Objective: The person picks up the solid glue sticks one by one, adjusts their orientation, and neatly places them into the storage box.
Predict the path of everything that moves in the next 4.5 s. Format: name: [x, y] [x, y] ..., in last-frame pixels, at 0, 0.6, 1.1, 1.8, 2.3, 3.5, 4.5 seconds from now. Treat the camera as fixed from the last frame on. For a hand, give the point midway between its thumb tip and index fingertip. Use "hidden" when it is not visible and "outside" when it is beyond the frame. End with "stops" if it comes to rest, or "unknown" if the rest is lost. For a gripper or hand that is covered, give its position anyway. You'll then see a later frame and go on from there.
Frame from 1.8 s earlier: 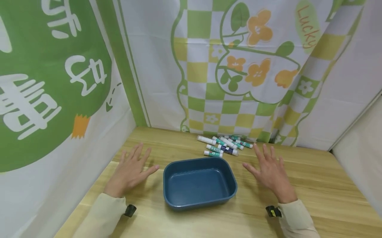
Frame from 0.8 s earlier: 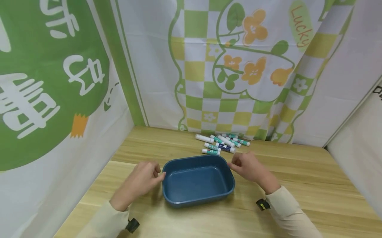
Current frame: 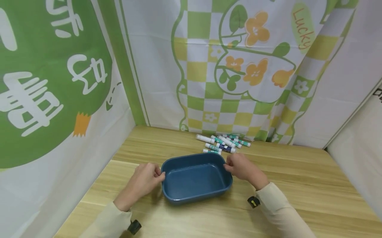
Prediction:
dark blue storage box: [196, 178] [188, 173] stops
green and white glue stick: [212, 151] [212, 151] [212, 151] [212, 151] [213, 152] [209, 146] [175, 169]
left hand: [159, 174] [151, 172] [151, 168] unknown
right hand: [221, 167] [213, 160] [213, 154] [215, 153] [213, 157] [210, 154] [176, 176]

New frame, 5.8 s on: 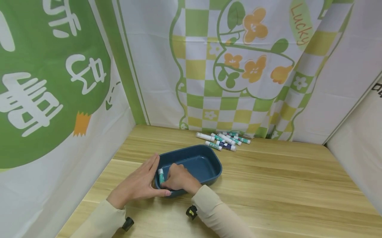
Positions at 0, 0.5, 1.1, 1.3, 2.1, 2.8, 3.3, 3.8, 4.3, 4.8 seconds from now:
green and white glue stick: [214, 145] [214, 145] [214, 145] [214, 145] [214, 145] [212, 145] [213, 146] [213, 141] [209, 137] [194, 151]
right hand: [162, 186] [169, 177] [198, 148] [204, 143] [218, 149] [214, 150] [214, 151] [216, 146] [211, 144] [195, 157]

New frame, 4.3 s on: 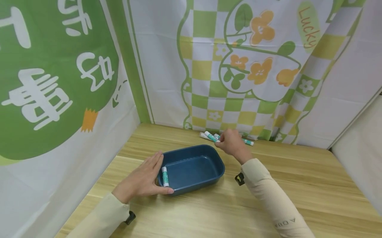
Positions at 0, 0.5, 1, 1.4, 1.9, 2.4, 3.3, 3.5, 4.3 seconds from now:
green and white glue stick: [213, 138] [198, 150] [185, 165] [175, 173] [172, 174] stops
right hand: [214, 145] [199, 157] [186, 172] [177, 178] [172, 181] [170, 181] [216, 139] [222, 139] [231, 148]

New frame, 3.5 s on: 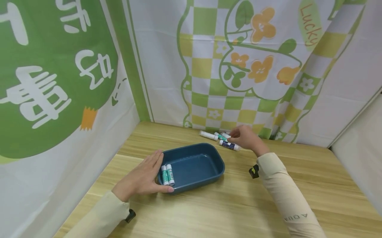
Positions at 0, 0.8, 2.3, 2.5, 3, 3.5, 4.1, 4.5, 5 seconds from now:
navy and white glue stick: [229, 145] [229, 145] [221, 141] [215, 144] [199, 150] [194, 148] [191, 142] [191, 145] [187, 156]
right hand: [222, 138] [231, 147] [224, 146] [219, 148] [204, 152] [199, 147] [189, 146] [186, 144] [181, 156]

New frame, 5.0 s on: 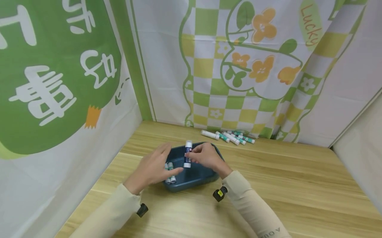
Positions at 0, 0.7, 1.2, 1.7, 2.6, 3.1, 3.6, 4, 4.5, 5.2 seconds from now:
navy and white glue stick: [188, 154] [180, 168] [178, 171] stops
right hand: [182, 155] [177, 169] [174, 170] [174, 171] [191, 145] [207, 132] [211, 134] [211, 137] [210, 139] [213, 140]

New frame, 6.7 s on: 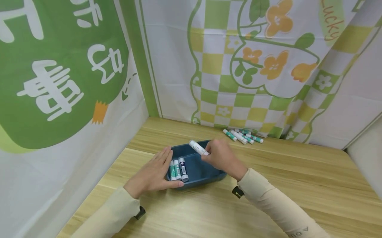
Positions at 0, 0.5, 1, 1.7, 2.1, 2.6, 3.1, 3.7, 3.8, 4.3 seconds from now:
large white glue stick: [199, 149] [195, 160] [192, 165] [190, 168] stops
right hand: [199, 156] [194, 166] [191, 171] [187, 174] [193, 162] [213, 141] [233, 133] [238, 141] stops

